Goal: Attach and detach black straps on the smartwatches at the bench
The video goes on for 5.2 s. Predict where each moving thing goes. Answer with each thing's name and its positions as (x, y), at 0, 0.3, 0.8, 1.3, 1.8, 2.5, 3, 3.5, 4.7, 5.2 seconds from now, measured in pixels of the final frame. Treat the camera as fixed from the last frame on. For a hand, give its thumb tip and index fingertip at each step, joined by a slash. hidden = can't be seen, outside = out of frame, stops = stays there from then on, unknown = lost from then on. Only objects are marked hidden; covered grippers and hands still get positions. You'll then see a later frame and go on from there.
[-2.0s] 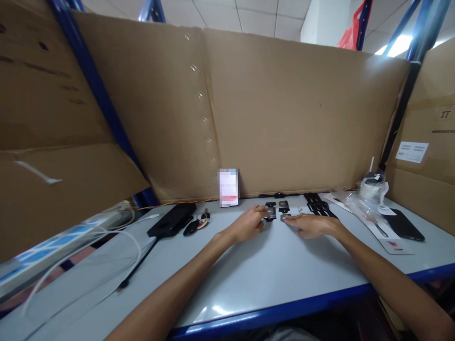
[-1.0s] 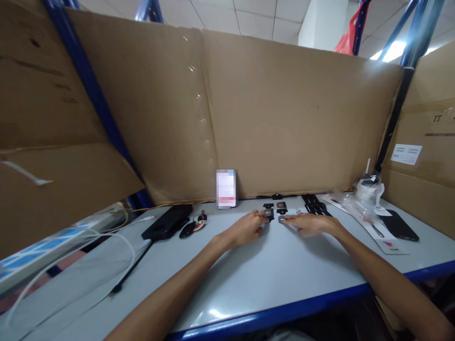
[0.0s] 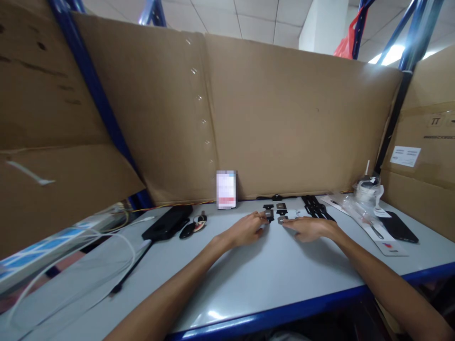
black smartwatch with strap: (276, 197) (276, 197) (276, 197) (277, 195) (278, 247) (274, 248) (272, 252) (272, 252) (275, 250) (270, 252)
left hand: (258, 231)/(270, 226) (258, 231)/(270, 227) (256, 221)/(266, 219) (251, 203)/(257, 204) (263, 208)/(269, 209) (272, 258)/(271, 253) (267, 264)/(270, 260) (268, 266)/(268, 262) (266, 259)/(271, 254) (267, 258)/(264, 257)

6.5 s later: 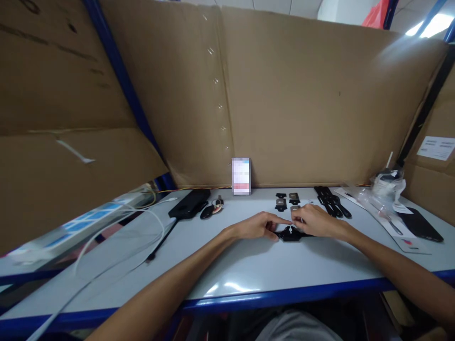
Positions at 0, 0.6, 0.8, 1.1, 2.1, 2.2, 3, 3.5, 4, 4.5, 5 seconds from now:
square gray metal watch plate: hidden hidden hidden hidden hidden hidden hidden hidden hidden (310, 217) (294, 225)
left hand: (277, 241)/(292, 226) (279, 239)/(287, 226) (280, 240)/(286, 230) (280, 241)/(284, 232) (282, 241)/(280, 235) (282, 241)/(280, 235) (282, 241)/(280, 236) (282, 241)/(280, 235) (282, 240)/(280, 235) (278, 242)/(278, 236) (277, 245)/(281, 239)
right hand: (295, 222)/(296, 226) (297, 225)/(294, 229) (299, 226)/(286, 231) (302, 226)/(292, 234) (302, 227)/(290, 236) (302, 225)/(292, 234) (304, 225)/(289, 232) (292, 230)/(288, 229) (289, 229)/(291, 228) (304, 212)/(305, 212) (290, 218)/(291, 215)

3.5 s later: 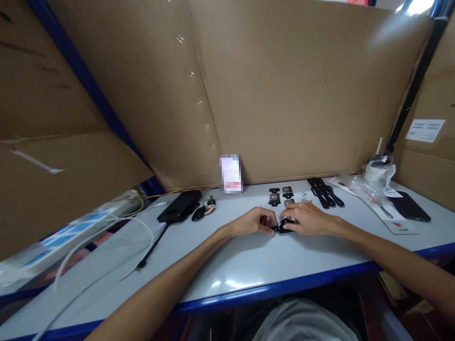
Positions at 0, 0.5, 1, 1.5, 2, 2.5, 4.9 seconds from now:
square gray metal watch plate: hidden hidden (304, 209) (288, 218) (284, 221) (285, 220) (274, 215)
left hand: (276, 235)/(275, 230) (276, 235)/(275, 230) (273, 237)/(272, 231) (272, 240)/(276, 234) (274, 238)/(275, 233) (274, 221)/(285, 223) (261, 219)/(276, 222)
right hand: (286, 224)/(283, 223) (284, 223)/(286, 222) (298, 205)/(299, 205) (284, 212)/(285, 209) (293, 207)/(296, 206) (294, 213)/(298, 211) (306, 220)/(297, 225)

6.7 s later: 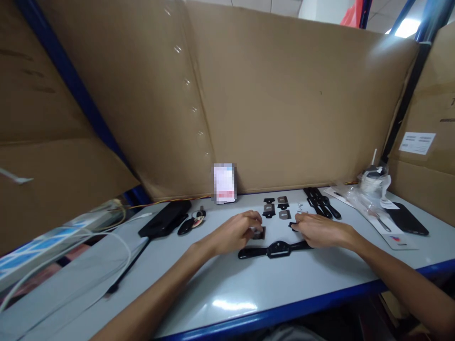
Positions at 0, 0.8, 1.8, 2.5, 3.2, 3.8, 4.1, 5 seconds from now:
black smartwatch with strap: (279, 249) (279, 249) (279, 249) (279, 249) (291, 252) (337, 198) (334, 201) (330, 203)
square gray metal watch plate: (259, 232) (268, 229) (269, 225) stops
left hand: (247, 234)/(263, 237) (253, 238)/(275, 231) (252, 239)/(275, 232) (256, 234)/(276, 227) (278, 252)/(283, 243) (270, 236)/(277, 242) (263, 231)/(274, 235) (251, 216)/(260, 218)
right hand: (308, 234)/(299, 239) (307, 234)/(291, 237) (297, 236)/(286, 233) (304, 209)/(296, 208) (307, 258)/(306, 254) (344, 205)/(347, 207) (337, 202)/(339, 205) (302, 210)/(297, 207)

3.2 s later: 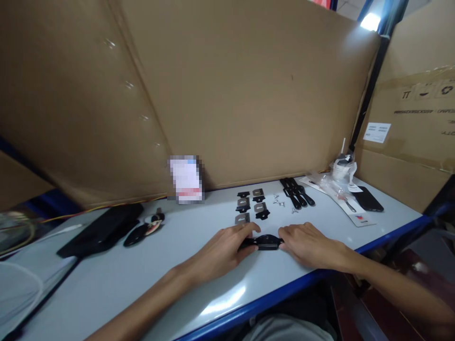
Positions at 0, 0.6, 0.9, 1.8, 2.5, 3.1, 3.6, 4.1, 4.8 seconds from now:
black smartwatch with strap: (267, 242) (312, 186) (309, 189) (306, 191) (306, 191) (306, 191) (306, 191) (306, 191) hidden
small black strap connector: (262, 215) (262, 215) (262, 215) (262, 215) (262, 215) (261, 230) (236, 238) hidden hidden
left hand: (253, 245)/(259, 236) (244, 231)/(252, 236) (236, 227)/(249, 229) (222, 212)/(232, 213) (246, 206)/(245, 195) (245, 206)/(249, 197) (239, 186)/(238, 181) (255, 216)/(246, 199) (264, 203)/(269, 195)
right hand: (283, 246)/(283, 243) (318, 191)/(321, 193) (312, 189)/(313, 192) (278, 200)/(273, 198) (255, 202)/(256, 192) (252, 220)/(256, 203) (233, 213)/(235, 206) (250, 209)/(246, 214) unknown

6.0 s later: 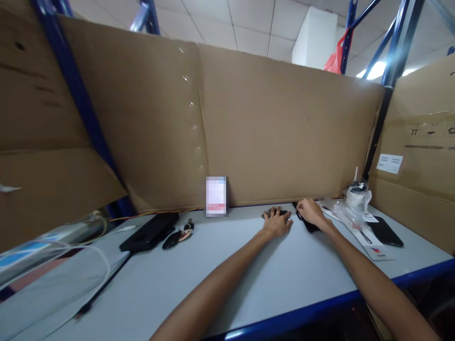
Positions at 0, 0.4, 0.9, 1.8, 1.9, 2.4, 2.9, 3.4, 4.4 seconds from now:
black smartwatch with strap: (304, 218) (302, 217) (289, 242) (270, 249) stops
left hand: (293, 221)/(290, 213) (273, 223)/(277, 213) (265, 217)/(265, 213) (264, 243)/(263, 227) (265, 246)/(264, 228) (265, 251)/(266, 243) (264, 256)/(265, 248) (265, 255)/(264, 250) (263, 255)/(267, 244)
right hand: (301, 211)/(297, 212) (304, 216)/(300, 215) (294, 240)/(289, 242) (271, 219)/(259, 215) (268, 220)/(259, 218) (276, 219)/(275, 222) (287, 216)/(285, 217) (271, 219)/(270, 217) (281, 232)/(278, 220)

